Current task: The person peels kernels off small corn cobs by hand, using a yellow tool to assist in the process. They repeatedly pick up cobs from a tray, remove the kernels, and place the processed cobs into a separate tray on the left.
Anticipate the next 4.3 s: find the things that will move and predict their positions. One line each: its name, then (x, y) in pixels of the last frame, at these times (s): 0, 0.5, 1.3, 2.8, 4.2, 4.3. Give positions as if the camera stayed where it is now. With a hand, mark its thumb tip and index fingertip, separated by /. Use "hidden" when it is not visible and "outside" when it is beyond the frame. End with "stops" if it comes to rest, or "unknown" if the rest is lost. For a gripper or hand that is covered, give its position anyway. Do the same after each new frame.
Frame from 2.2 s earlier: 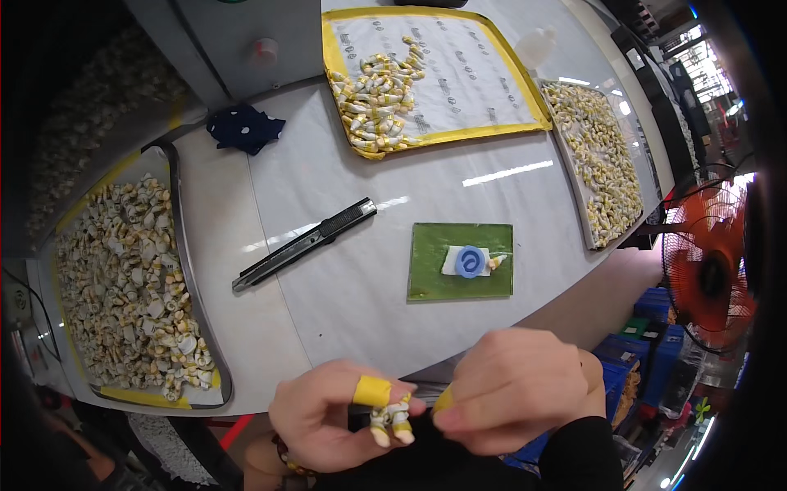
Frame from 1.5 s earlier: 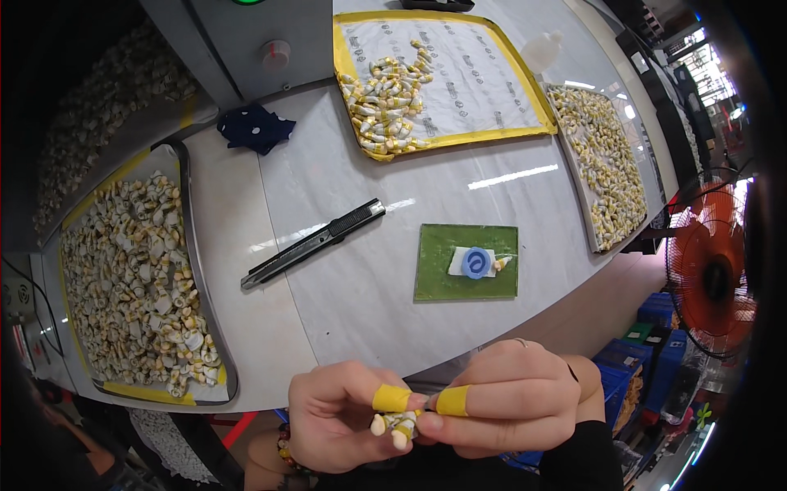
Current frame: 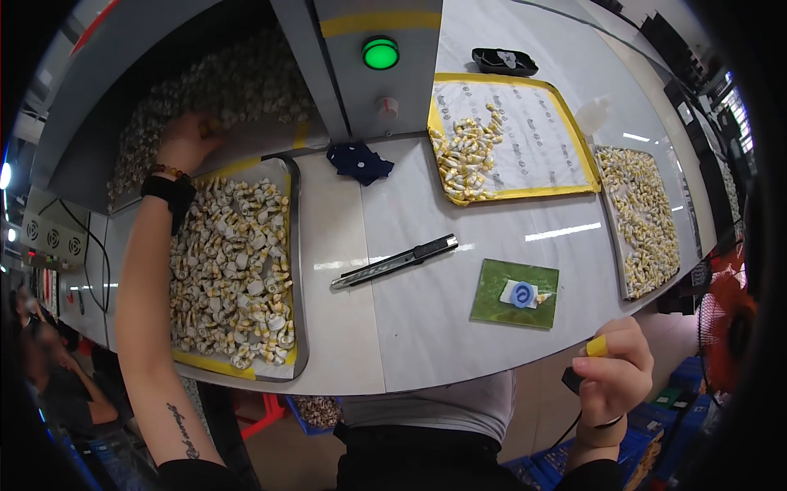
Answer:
small white and yellow figurine body: hidden hidden (405, 396) (450, 385) (427, 389) (429, 395)
left hand: (219, 139)/(210, 118) (183, 123)/(181, 111) (394, 411)/(414, 395) (446, 384)/(458, 376) (416, 404)/(438, 371) (410, 408)/(440, 378)
right hand: (576, 380)/(572, 364) (594, 340)/(589, 326) (504, 162)/(502, 159) (530, 360)/(524, 338) (640, 237)/(643, 231) (628, 244)/(633, 238)

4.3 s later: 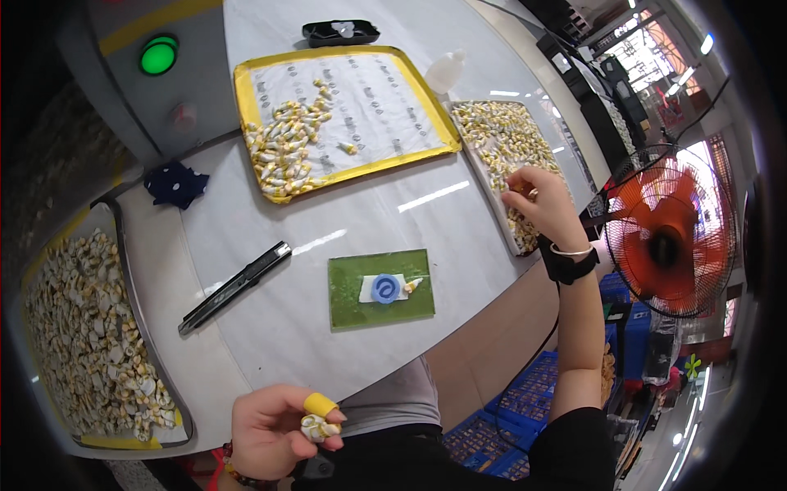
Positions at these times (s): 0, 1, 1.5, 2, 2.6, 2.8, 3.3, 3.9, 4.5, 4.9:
small white and yellow figurine body: (317, 428) (281, 432) (335, 452) (363, 454) (364, 467) (362, 466) (374, 464) (355, 452) (337, 446) (348, 446)
tiny white and yellow figurine limb: (532, 194) hidden hidden (360, 440) (364, 451) (364, 448) (367, 450) (361, 442) hidden hidden
left hand: (298, 451)/(325, 403) (255, 453)/(294, 410) (350, 455)/(325, 426) (377, 459)/(355, 437) (375, 468)/(348, 445) (376, 466)/(346, 442) (353, 454)/(343, 444) (364, 442)/(336, 427) (351, 457)/(325, 429) (357, 459)/(340, 426)
right hand: (508, 196)/(513, 188) (413, 293)/(414, 284) (412, 321)/(402, 310) (371, 436)/(372, 431) (370, 449)/(377, 441) (373, 435)/(378, 435) (373, 443)/(383, 438) (371, 440)/(371, 437) (372, 438)/(355, 439) (391, 438)/(367, 438)

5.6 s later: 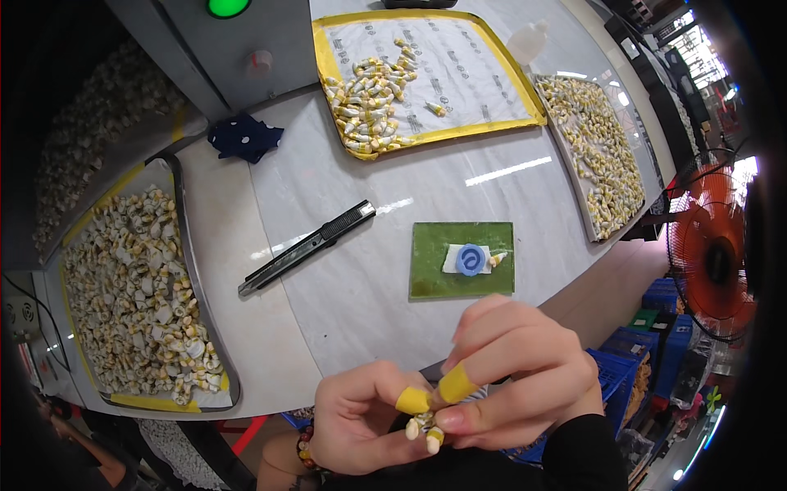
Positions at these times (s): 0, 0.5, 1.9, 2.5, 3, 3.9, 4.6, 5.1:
small white and yellow figurine body: (425, 430) (212, 442) hidden hidden hidden hidden hidden hidden
small white and yellow figurine body: hidden hidden (130, 451) (330, 399) (343, 414) (378, 408) (410, 400) (420, 415)
tiny white and yellow figurine limb: (435, 109) (435, 109) hidden (441, 117) (446, 109) (470, 253) (443, 384) hidden
left hand: (429, 444)/(423, 415) (219, 453)/(182, 413) (142, 487)/(136, 409) (298, 399)/(337, 381) (331, 428)/(343, 388) (360, 424)/(385, 388) (374, 398)/(415, 389) (393, 405)/(432, 400)
right hand: (445, 433)/(447, 425) outside (440, 108)/(432, 101) (455, 113)/(449, 110) (463, 119)/(460, 118) (501, 264)/(488, 250) (475, 360)/(465, 350) (442, 387)/(431, 386)

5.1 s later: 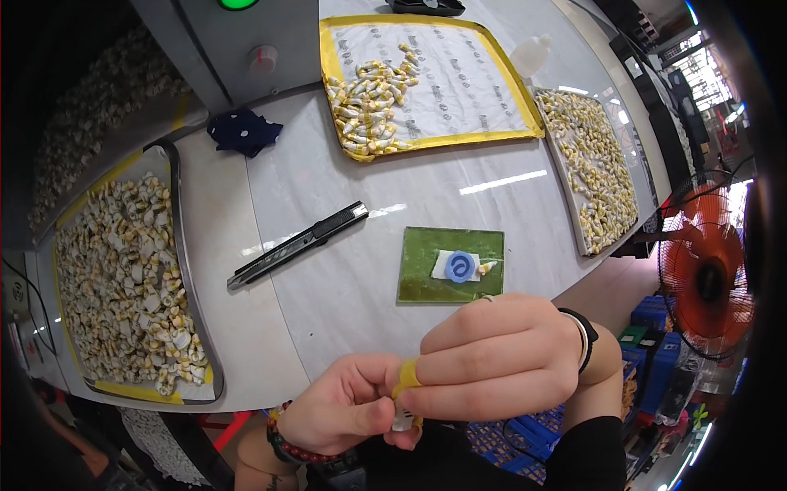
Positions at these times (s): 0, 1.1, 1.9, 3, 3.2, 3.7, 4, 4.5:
small white and yellow figurine body: (402, 417) (341, 413) (325, 407) (310, 422) (308, 415) (334, 419) (385, 430) (400, 434)
tiny white and yellow figurine limb: hidden hidden hidden hidden hidden hidden (423, 408) (406, 419)
left hand: (375, 406)/(415, 404) (334, 429)/(344, 398) (308, 431)/(325, 392) (312, 450)/(322, 394) (311, 442)/(319, 384) (352, 442)/(324, 393) (399, 434)/(379, 402) (407, 433)/(398, 413)
right hand: (425, 390)/(415, 389) outside (593, 223)/(598, 209) (500, 281)/(481, 262) (487, 279)/(481, 269) (479, 286)/(477, 281) (448, 397)/(443, 388) (422, 411)/(430, 412)

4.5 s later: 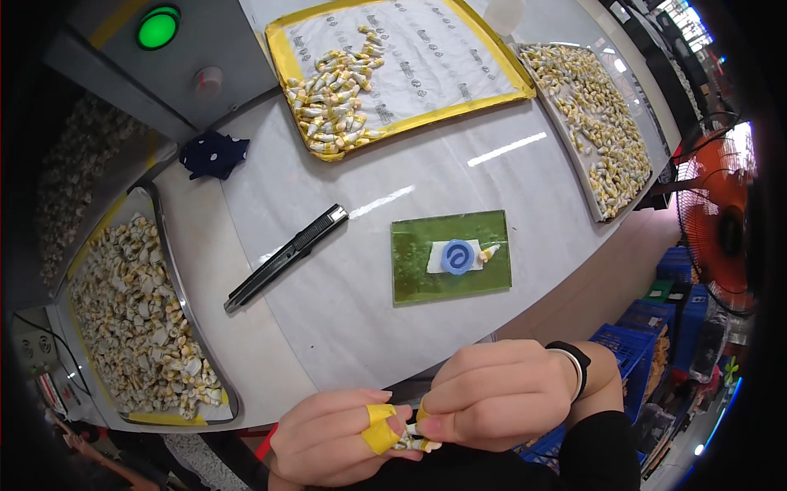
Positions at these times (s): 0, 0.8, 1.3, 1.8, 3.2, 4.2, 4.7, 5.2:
small white and yellow figurine body: (412, 441) (415, 441) (394, 439) (412, 460) (422, 454) hidden hidden hidden
left hand: (421, 438)/(407, 422) (427, 431)/(408, 408) (404, 444)/(396, 414) (426, 454)/(413, 440) (425, 460)/(412, 433) (97, 238)/(86, 209) (107, 164)/(100, 142) outside
right hand: (431, 419)/(438, 421) (431, 422)/(433, 423) (432, 427)/(427, 419) (441, 442)/(421, 442) (439, 451)/(434, 441) (496, 395)/(514, 371) (542, 275)/(554, 268) (377, 87)/(379, 76)

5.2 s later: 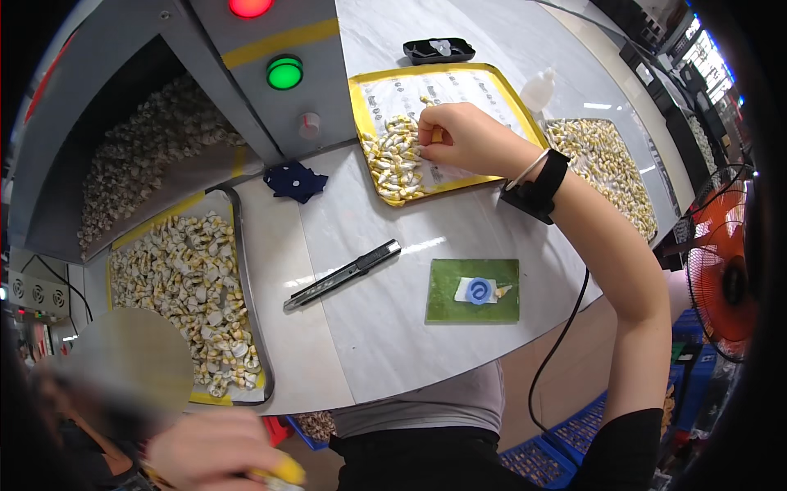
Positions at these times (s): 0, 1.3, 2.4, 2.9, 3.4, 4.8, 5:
small white and yellow figurine body: (283, 485) (419, 393) hidden (392, 386) (381, 391) (425, 425) (424, 429)
tiny white and yellow figurine limb: hidden hidden hidden (598, 215) (504, 285) (428, 412) (425, 414)
left hand: outside/(286, 452) (398, 382)/(424, 391) (414, 389)/(437, 389) (376, 386)/(399, 375) (371, 404)/(392, 375) (429, 432)/(421, 407) (429, 436)/(421, 410)
right hand: (436, 152)/(437, 143) (472, 371)/(459, 350) (456, 379)/(448, 375) (610, 219)/(606, 210) (539, 289)/(524, 275) (439, 414)/(445, 407) (442, 417)/(442, 407)

